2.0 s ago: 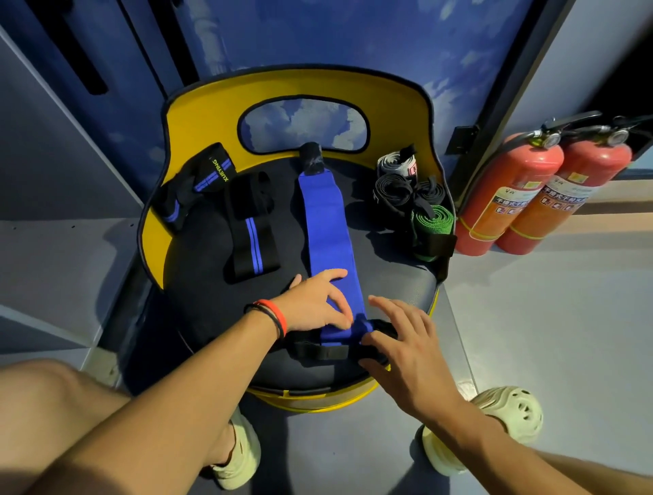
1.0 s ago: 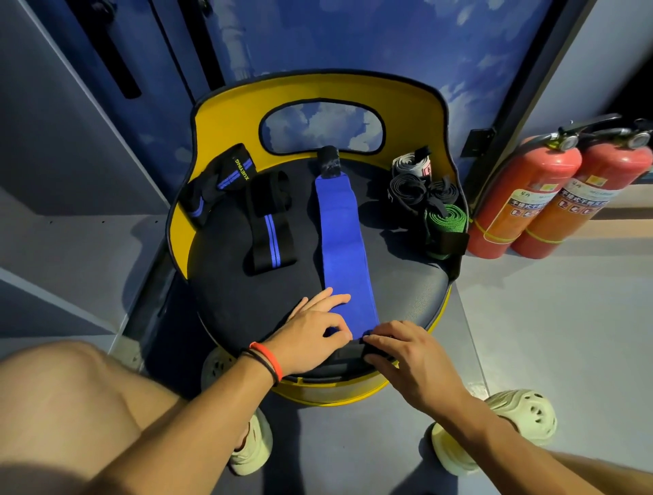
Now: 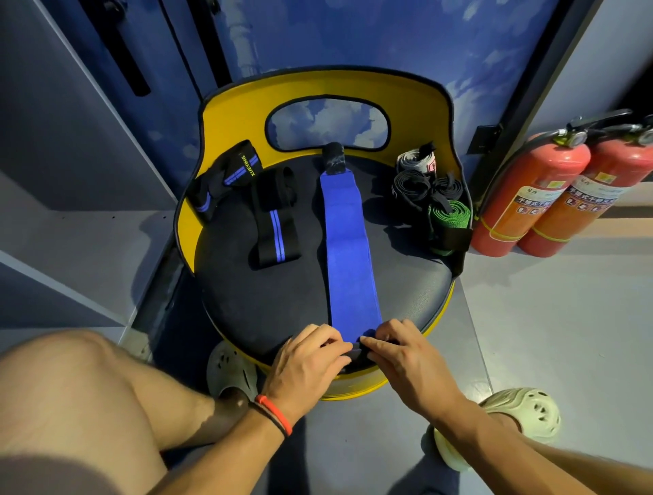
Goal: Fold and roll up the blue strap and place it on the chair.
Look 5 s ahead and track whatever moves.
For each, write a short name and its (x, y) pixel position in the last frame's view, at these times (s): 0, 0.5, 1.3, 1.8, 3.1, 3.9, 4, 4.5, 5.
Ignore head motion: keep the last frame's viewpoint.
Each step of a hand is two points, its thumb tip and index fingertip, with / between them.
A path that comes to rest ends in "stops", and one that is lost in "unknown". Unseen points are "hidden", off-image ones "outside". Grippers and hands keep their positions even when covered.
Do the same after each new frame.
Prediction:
left hand: (349, 352)/(349, 345) (343, 342)/(349, 339) (346, 351)/(344, 334) (342, 320)/(339, 312) (350, 320)/(336, 307) (343, 324)/(336, 318) (343, 323)/(338, 319) (343, 301)/(339, 316) (344, 290)/(338, 301)
right hand: (372, 351)/(365, 334) (381, 356)/(376, 338) (372, 343)/(367, 329) (376, 329)/(373, 315) (381, 324)/(375, 304) (382, 321)/(379, 307) (383, 320)/(379, 307) (381, 318)/(384, 304) (379, 331)/(373, 307)

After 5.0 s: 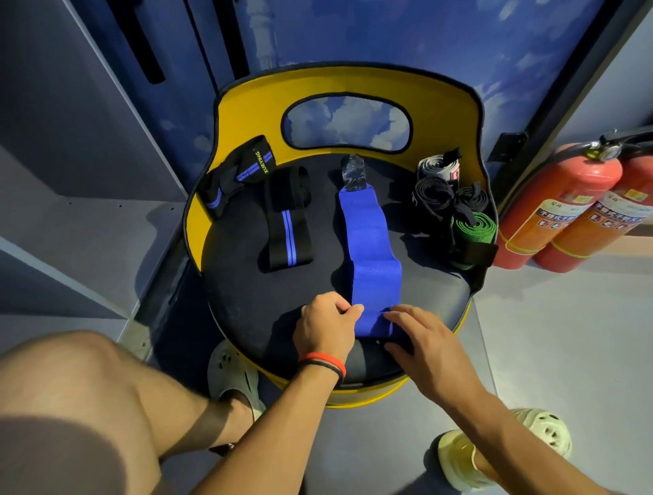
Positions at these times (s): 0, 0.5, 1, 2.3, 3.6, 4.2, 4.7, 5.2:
blue wrist strap: (374, 260) (375, 264) (376, 276) (369, 261) (371, 274) (374, 288) (377, 286) (375, 301)
left hand: (357, 301)/(350, 312) (352, 309)/(356, 309) (366, 331)/(357, 335) (342, 284)/(341, 294) (370, 313)/(355, 303) (360, 307)/(345, 329) (357, 300)/(353, 304) (368, 325)/(357, 325)
right hand: (391, 346)/(386, 320) (393, 339)/(389, 313) (392, 331)/(396, 325) (387, 322)/(383, 290) (391, 299)/(395, 308) (384, 317)/(392, 314) (379, 330)/(390, 298) (384, 323)/(398, 343)

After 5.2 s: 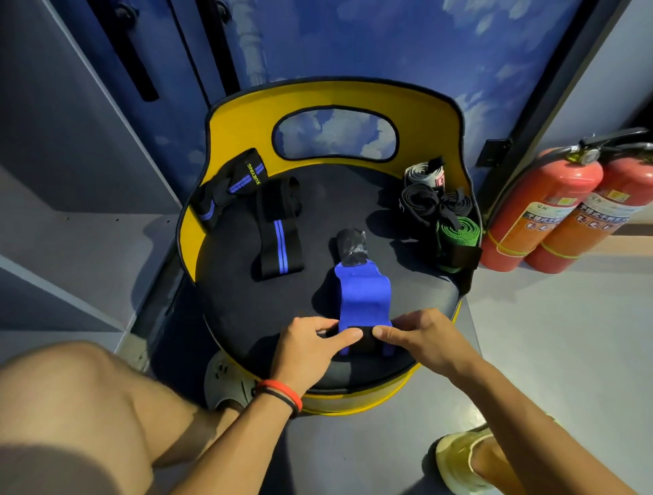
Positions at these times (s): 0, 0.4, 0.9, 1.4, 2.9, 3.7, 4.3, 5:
blue wrist strap: (364, 306) (362, 303) (362, 294) (360, 287) (359, 302) (359, 320) (362, 325) (363, 327)
left hand: (358, 329)/(348, 330) (354, 312)/(329, 338) (345, 258)/(344, 261) (332, 252)/(329, 260) (351, 294)/(335, 314) (349, 330)/(348, 314) (348, 308)/(339, 326) (359, 318)/(352, 316)
right hand: (372, 327)/(388, 347) (367, 342)/(370, 315) (375, 345)/(369, 300) (373, 330)/(367, 289) (367, 343)/(370, 304) (369, 329)/(371, 300) (365, 349)/(370, 300) (361, 343)/(372, 307)

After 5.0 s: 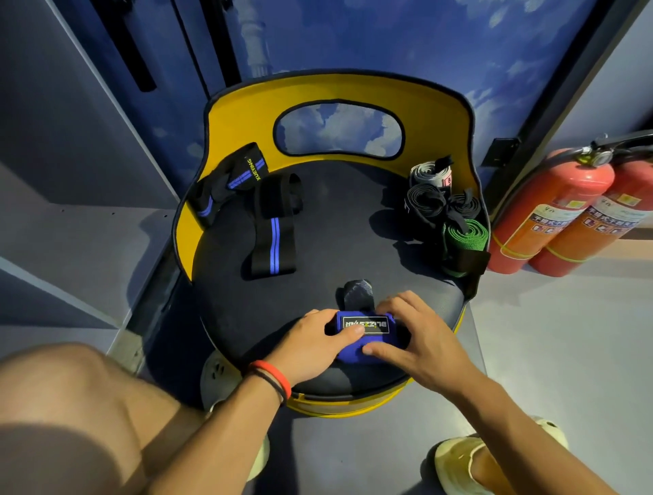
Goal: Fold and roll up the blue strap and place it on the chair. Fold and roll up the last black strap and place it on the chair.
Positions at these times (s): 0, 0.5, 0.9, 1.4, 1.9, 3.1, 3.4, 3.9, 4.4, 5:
blue wrist strap: (365, 334) (363, 331) (358, 334) (362, 333) (369, 324) (418, 231) stops
black strap with blue stripes: (276, 223) (276, 223) (276, 223) (276, 223) (276, 223) (276, 223) (276, 223) (276, 223) (283, 228) (319, 268)
left hand: (361, 324)/(354, 321) (356, 324)/(357, 302) (360, 363)/(353, 311) (364, 342)/(356, 314) (363, 354)/(365, 302) (397, 272)/(400, 224) (406, 278)/(410, 222) (322, 256)/(325, 226) (288, 262)/(280, 258) (298, 242)/(289, 243)
right hand: (363, 350)/(375, 313) (367, 357)/(371, 304) (365, 335)/(370, 334) (366, 365)/(369, 309) (367, 351)/(377, 309) (420, 256)/(427, 228) (424, 259)/(427, 228) (371, 271)/(369, 258) (303, 262)/(317, 251) (344, 281)/(343, 299)

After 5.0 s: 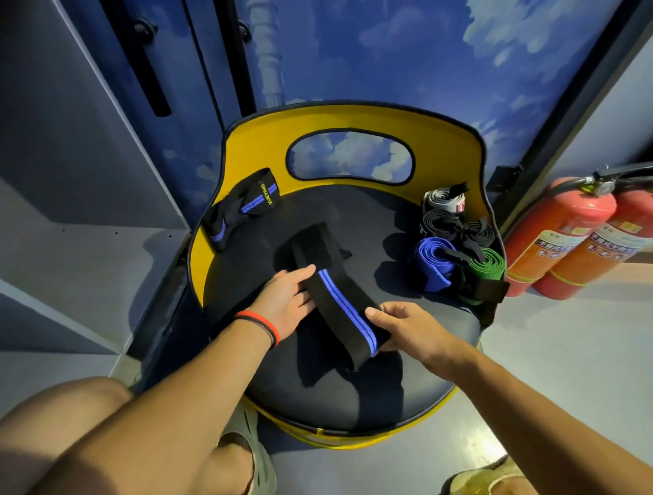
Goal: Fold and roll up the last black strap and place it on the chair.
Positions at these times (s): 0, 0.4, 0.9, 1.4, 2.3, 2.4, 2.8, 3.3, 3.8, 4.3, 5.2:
black strap with blue stripes: (337, 296) (341, 278) (335, 322) (365, 340) (351, 332) (350, 332) (351, 330) (360, 333) (356, 335) (352, 332) (365, 338)
black strap with blue stripes: (241, 207) (241, 207) (241, 207) (241, 207) (241, 207) (241, 207) (244, 203) (300, 268) (299, 271) (315, 266) (292, 248)
left hand: (316, 270)/(304, 269) (315, 279)/(315, 266) (299, 256)/(297, 246) (347, 336)/(362, 300) (266, 247)/(253, 227) (255, 253)/(234, 230) (245, 252)/(235, 234) (313, 276)/(301, 295) (298, 297)/(307, 267) (307, 291)/(315, 257) (247, 265)/(263, 224)
right hand: (365, 311)/(363, 329) (380, 307)/(381, 302) (393, 374)/(408, 374) (368, 283)/(361, 287) (357, 278)/(351, 271) (352, 279)/(347, 271) (354, 275)/(349, 268) (372, 288)/(366, 281) (364, 286)/(358, 281) (355, 280)/(347, 272) (379, 294)/(370, 281)

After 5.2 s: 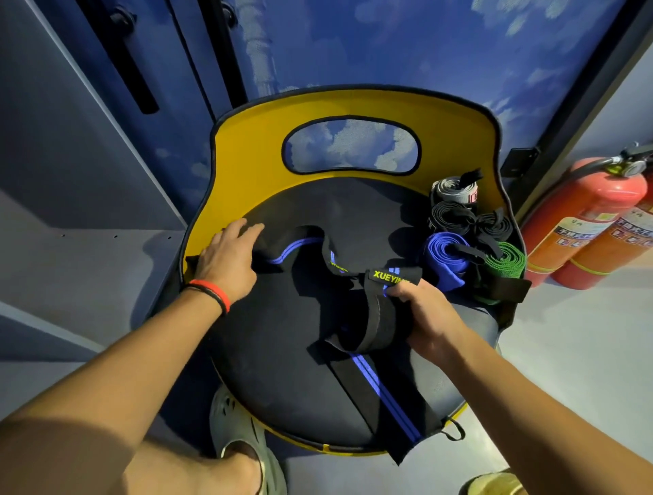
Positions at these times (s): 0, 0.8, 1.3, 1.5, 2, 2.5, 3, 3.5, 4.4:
black strap with blue stripes: (371, 347) (367, 343) (378, 335) (377, 329) (363, 325) stops
black strap with blue stripes: (291, 248) (290, 300) (294, 312) (307, 297) (269, 281) (272, 281) (272, 280) (270, 279) (305, 306)
left hand: (243, 270)/(259, 225) (362, 290)/(361, 253) (337, 252)/(334, 249) (329, 234)/(332, 231) (331, 222)/(347, 220) (337, 217)/(346, 217) (330, 215)/(352, 219) (323, 210)/(331, 209) (327, 218)/(333, 208)
right hand: (385, 298)/(375, 282) (389, 280)/(370, 267) (412, 256)/(397, 256) (407, 234)/(389, 236) (372, 224)/(361, 222) (374, 219)/(361, 225) (364, 212)/(364, 199) (356, 222)/(341, 213) (355, 211)/(343, 213)

